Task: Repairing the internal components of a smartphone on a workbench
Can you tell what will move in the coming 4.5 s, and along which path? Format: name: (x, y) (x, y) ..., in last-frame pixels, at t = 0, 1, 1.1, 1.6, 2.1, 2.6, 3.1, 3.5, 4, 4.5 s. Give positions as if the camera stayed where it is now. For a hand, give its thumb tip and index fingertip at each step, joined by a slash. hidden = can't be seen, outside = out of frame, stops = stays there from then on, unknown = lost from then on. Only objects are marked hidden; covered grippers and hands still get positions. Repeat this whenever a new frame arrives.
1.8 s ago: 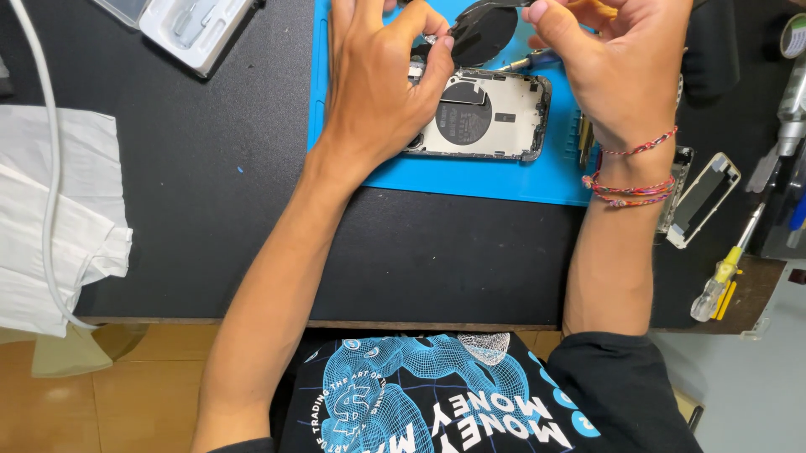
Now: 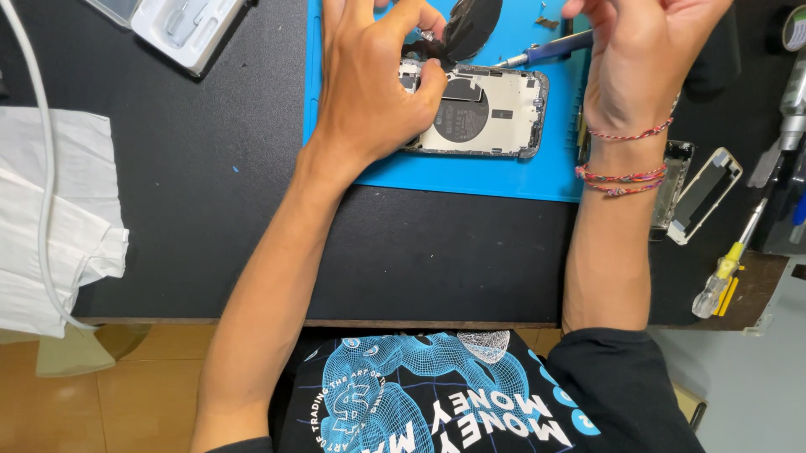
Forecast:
round black wireless charging coil with flex cable: (471, 26) (473, 26) (466, 32) (458, 46) (464, 36) stops
left hand: (428, 63)/(433, 39) (433, 62)/(434, 43) (436, 61)/(435, 43) (440, 51)/(438, 42) (439, 52)/(437, 43) (452, 46)/(436, 34) (445, 23)/(435, 28) (449, 29)/(429, 32) (426, 11)/(425, 7) (431, 31)/(432, 25)

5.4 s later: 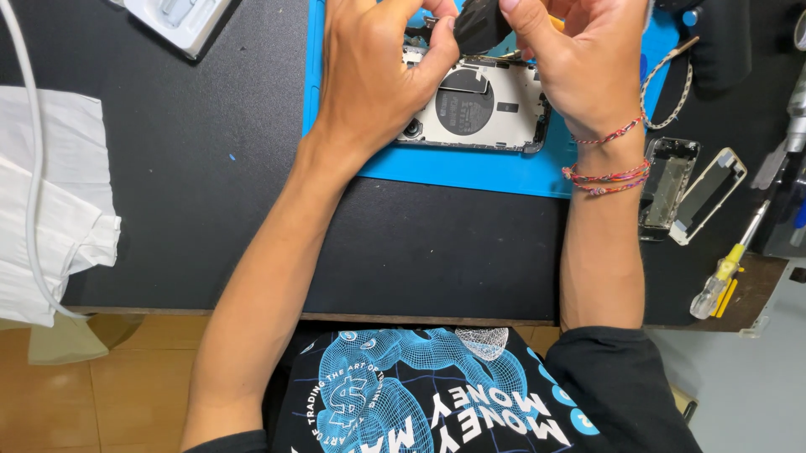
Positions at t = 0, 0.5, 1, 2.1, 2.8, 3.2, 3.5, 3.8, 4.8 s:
round black wireless charging coil with flex cable: (481, 25) (478, 28) (475, 29) (480, 61) (482, 62) (479, 59) (478, 59) (480, 60) (463, 35)
left hand: (444, 17)/(439, 24) (443, 20)/(441, 20) (442, 20)/(444, 23) (436, 60)/(439, 53) (438, 64)/(437, 61) (437, 64)/(436, 35) (436, 66)/(432, 43) (444, 68)/(444, 56) (423, 37)/(427, 40)
right hand: outside/(530, 6) outside/(522, 13) outside (508, 79)/(505, 94) (513, 81)/(515, 96) stops

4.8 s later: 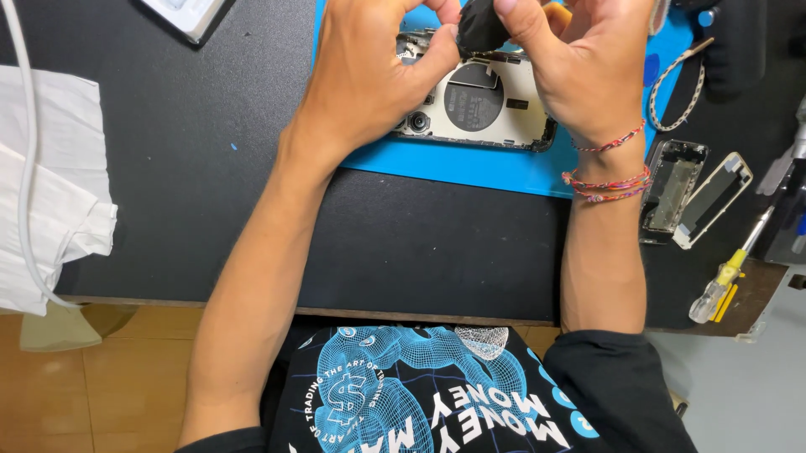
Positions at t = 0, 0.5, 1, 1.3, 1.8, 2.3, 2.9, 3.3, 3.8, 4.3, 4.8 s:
round black wireless charging coil with flex cable: (482, 26) (477, 32) (475, 34) (474, 34) (477, 33) (484, 37) (495, 42) stops
left hand: (440, 27)/(444, 30) (437, 27)/(439, 36) (438, 30)/(437, 37) (434, 34)/(430, 38) (440, 32)/(441, 37) (429, 35)/(450, 53) (454, 61)/(456, 56) (455, 63)/(457, 48) (458, 46)/(447, 49) (454, 46)/(447, 44) (453, 48)/(451, 30)

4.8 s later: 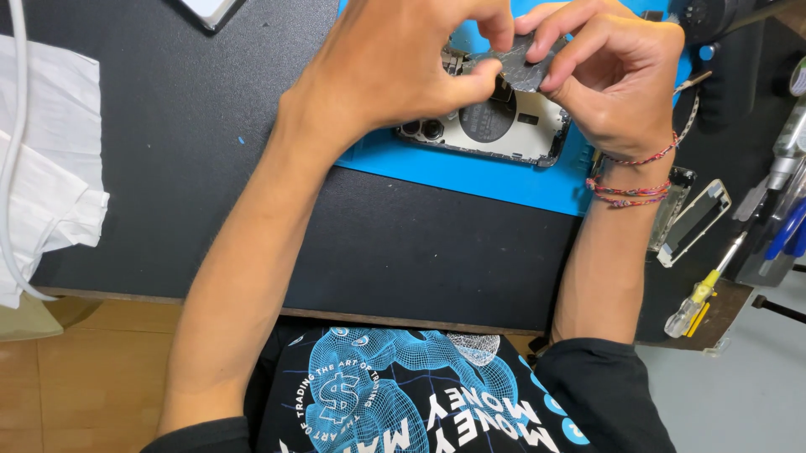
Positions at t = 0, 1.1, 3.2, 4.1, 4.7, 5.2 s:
round black wireless charging coil with flex cable: (525, 64) (528, 65) (524, 36) (529, 37) (548, 63) (542, 98)
left hand: (485, 61)/(486, 43) (498, 51)/(488, 55) (494, 28)/(483, 20) (501, 43)/(492, 35) (508, 55)/(498, 54) (508, 63)/(498, 90)
right hand: (530, 58)/(553, 88) (529, 65)/(550, 77) (536, 20)/(557, 15) (534, 34)/(545, 18) (522, 85)/(549, 40) (534, 103)/(546, 82)

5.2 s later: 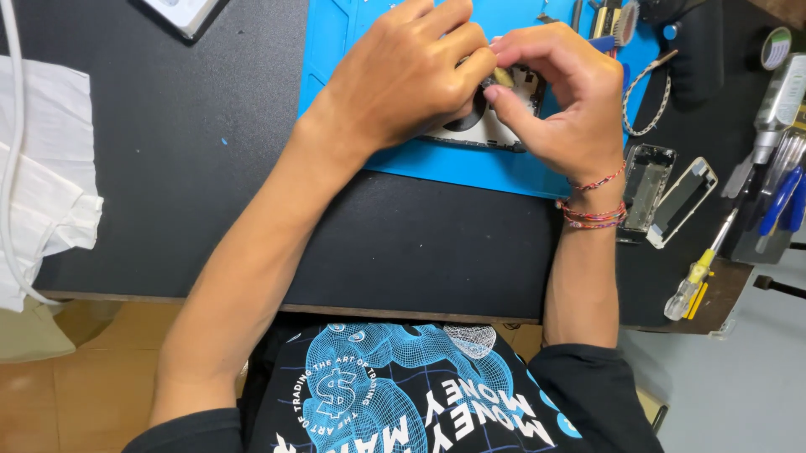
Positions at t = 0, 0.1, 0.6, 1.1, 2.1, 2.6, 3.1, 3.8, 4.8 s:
round black wireless charging coil with flex cable: (499, 78) (501, 80) (517, 76) (522, 76) (520, 80) (505, 81) (501, 80) (496, 80) (499, 56)
left hand: (464, 47)/(457, 74) (467, 51)/(461, 74) (498, 41)/(471, 77) (503, 34)/(479, 70) (493, 43)/(474, 72) (472, 46)/(445, 62) (457, 60)/(455, 66) (472, 70)/(453, 75) (479, 69)/(473, 65)
right hand: (492, 83)/(499, 62) (489, 86)/(498, 64) (502, 93)/(528, 65) (508, 94)/(530, 62) (504, 94)/(524, 83) (501, 84)/(515, 84) (496, 83)/(510, 79) (491, 81)/(504, 86) (498, 82)/(502, 88)

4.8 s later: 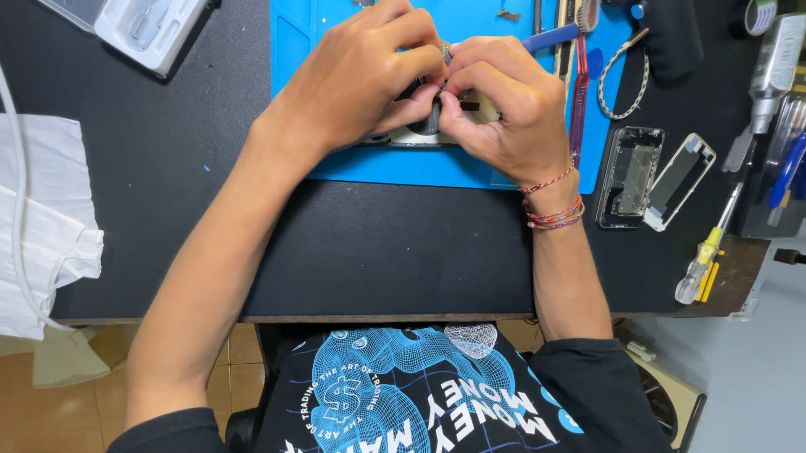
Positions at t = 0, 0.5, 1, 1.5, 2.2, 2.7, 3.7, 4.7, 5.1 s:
left hand: (432, 74)/(424, 72) (424, 89)/(424, 80) (423, 87)/(427, 78) (425, 87)/(425, 66) (424, 93)/(433, 40) (428, 93)/(434, 42) (415, 105)/(425, 26) (413, 97)/(427, 36) (408, 94)/(438, 47)

